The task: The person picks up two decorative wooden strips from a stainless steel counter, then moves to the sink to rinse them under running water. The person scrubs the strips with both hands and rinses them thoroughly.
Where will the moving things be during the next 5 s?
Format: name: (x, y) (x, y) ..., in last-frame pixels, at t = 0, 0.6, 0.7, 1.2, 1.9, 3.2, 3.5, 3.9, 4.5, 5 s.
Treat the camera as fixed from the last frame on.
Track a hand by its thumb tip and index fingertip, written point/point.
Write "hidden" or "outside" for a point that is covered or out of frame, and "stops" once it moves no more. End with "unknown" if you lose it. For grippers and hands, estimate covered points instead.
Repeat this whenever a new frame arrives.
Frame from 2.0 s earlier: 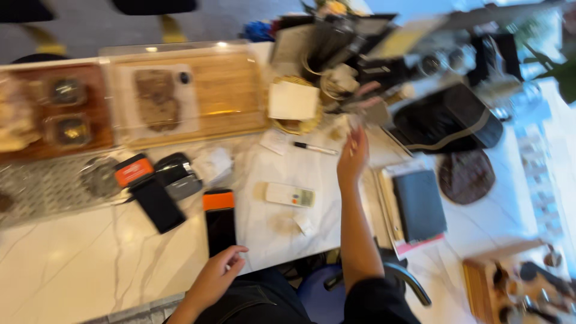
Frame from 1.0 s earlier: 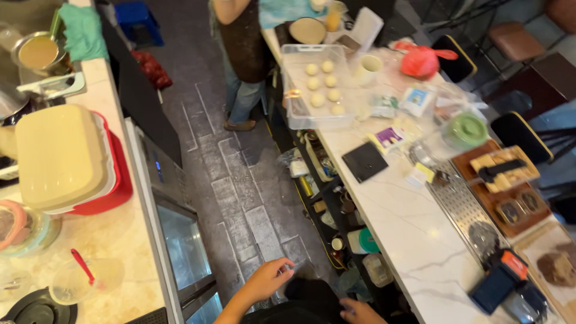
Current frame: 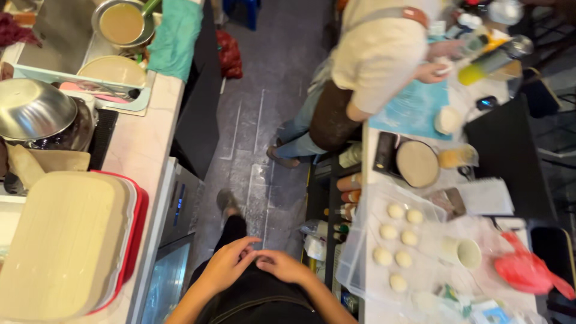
brown stained flat strip: hidden (155, 45) (155, 45) (155, 45) (155, 45) (162, 64) (161, 60) (165, 50) stops
left hand: (254, 254)/(258, 239) (211, 128)/(213, 121) (199, 120)/(199, 115) (194, 67)/(185, 67) (166, 82)/(160, 82) (164, 68)/(158, 73) (161, 70)/(155, 75) (157, 69)/(151, 73) (96, 4)/(92, 9) (97, 12)/(109, 11)
right hand: (256, 266)/(250, 254) (253, 137)/(250, 132) (239, 113)/(235, 110) (93, 4)/outside (86, 10)/(89, 16) (158, 59)/(161, 59) (151, 60)/(155, 59) (136, 49)/(138, 50) (116, 8)/(119, 10) outside/(128, 3)

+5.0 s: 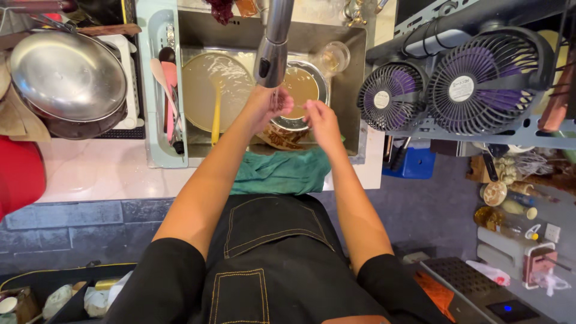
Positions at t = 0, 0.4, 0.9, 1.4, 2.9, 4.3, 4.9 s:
brown stained flat strip: (284, 138) (284, 138) (284, 138) (284, 138) (296, 136) (288, 138) (290, 140)
left hand: (277, 82)/(284, 93) (272, 71)/(265, 67) (279, 76)/(271, 88) (261, 87)/(260, 84) (264, 92)/(267, 83) (249, 111)/(252, 103) (238, 127)/(242, 121)
right hand: (310, 103)/(303, 110) (331, 122)/(322, 128) (330, 128)/(323, 132) (333, 141)/(325, 143) (258, 131)/(262, 129) (242, 139)/(237, 121) (243, 141)/(248, 136)

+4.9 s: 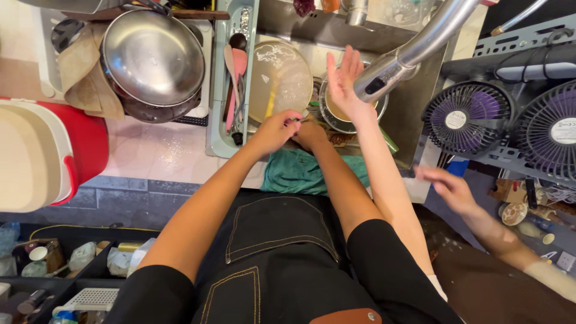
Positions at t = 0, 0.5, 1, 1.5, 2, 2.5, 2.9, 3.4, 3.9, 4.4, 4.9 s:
brown stained flat strip: (335, 140) (331, 138) (298, 125) (294, 127) (308, 106) (322, 109) (320, 127) (310, 130) (315, 127) (309, 126) (306, 126)
left hand: (297, 126)/(300, 119) (295, 150)/(299, 142) (289, 155)/(294, 145) (284, 160)/(288, 151) (298, 144)/(300, 134) (323, 119)/(326, 103) (315, 108)/(315, 109) (334, 105)/(336, 97) (346, 97)/(351, 82) (340, 95)/(347, 77) (339, 93)/(344, 71)
right hand: (290, 135)/(294, 130) (287, 120)/(287, 113) (299, 107)/(298, 108) (291, 134)/(293, 127) (317, 113)/(317, 113) (321, 122)/(324, 120) (327, 140)/(335, 127) (324, 140)/(331, 131) (328, 146)/(338, 139) (354, 30)/(308, 29) (365, 29)/(313, 22)

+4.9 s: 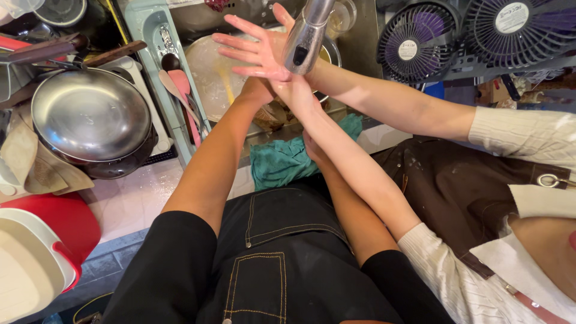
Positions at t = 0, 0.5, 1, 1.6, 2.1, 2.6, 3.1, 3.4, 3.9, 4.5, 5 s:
brown stained flat strip: (271, 116) (272, 116) (271, 117) (273, 118) (274, 117) (276, 118) (276, 118) (280, 118) (285, 114) stops
left hand: (290, 71)/(285, 47) (287, 64)/(269, 39) (289, 80)/(285, 53) (288, 77)/(287, 60) (287, 77)/(286, 64) (290, 80)/(288, 59) (294, 84)/(293, 76) (294, 82)/(293, 73) (291, 79)/(288, 77) (293, 77)/(287, 72) (289, 84)/(283, 69)
right hand: outside/(228, 15) (277, 5)/(228, 19) (274, 12)/(232, 26) (274, 9)/(235, 23) (273, 8)/(232, 25) (270, 9)/(228, 21) (275, 6)/(233, 14) (274, 14)/(234, 20) (306, 128)/(306, 119) stops

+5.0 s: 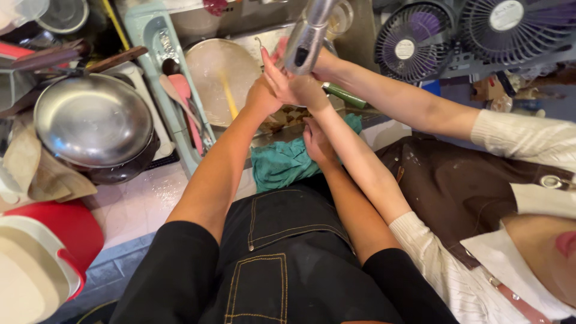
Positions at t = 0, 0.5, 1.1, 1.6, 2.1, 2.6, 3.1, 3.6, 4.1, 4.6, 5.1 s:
brown stained flat strip: (284, 118) (276, 121) (272, 120) (282, 125) (275, 121) (271, 122) (272, 122) (272, 117) (267, 117) (271, 120) (265, 119)
left hand: (288, 85)/(282, 72) (282, 92)/(278, 82) (280, 79)/(277, 67) (298, 60)/(299, 45) (290, 85)/(286, 62) (267, 59)/(262, 62) (281, 90)/(281, 73) (276, 94)/(267, 98) (276, 93)/(268, 99) (274, 94)/(266, 102) (264, 92)/(259, 101)
right hand: (306, 127)/(306, 117) (283, 78)/(283, 74) (278, 79)/(279, 71) (299, 132)/(301, 126) (295, 129)/(299, 119) (291, 129)/(296, 123) (286, 131)/(290, 119) (280, 131)/(283, 118) (277, 122)/(278, 113) (279, 98)/(276, 94) (287, 74)/(283, 68)

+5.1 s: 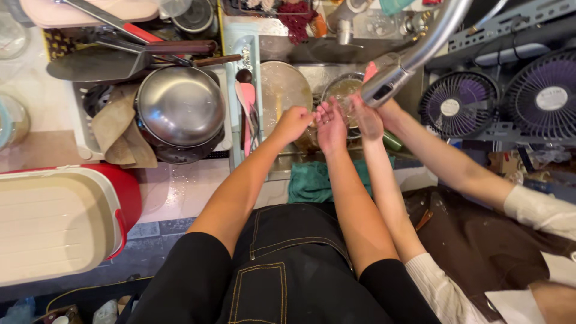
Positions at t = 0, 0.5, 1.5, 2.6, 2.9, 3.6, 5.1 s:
brown stained flat strip: (308, 140) (310, 140) (318, 144) stops
left hand: (315, 116)/(306, 123) (310, 118)/(300, 127) (341, 80)/(353, 87) (328, 104)/(335, 109) (322, 91)/(336, 100) (318, 87)/(332, 95) (327, 92)/(339, 100)
right hand: (336, 105)/(332, 100) (339, 124)/(334, 117) (334, 137)/(326, 130) (324, 136)/(317, 133) (312, 142)/(309, 135) (297, 152)/(316, 136) (306, 147)/(300, 139)

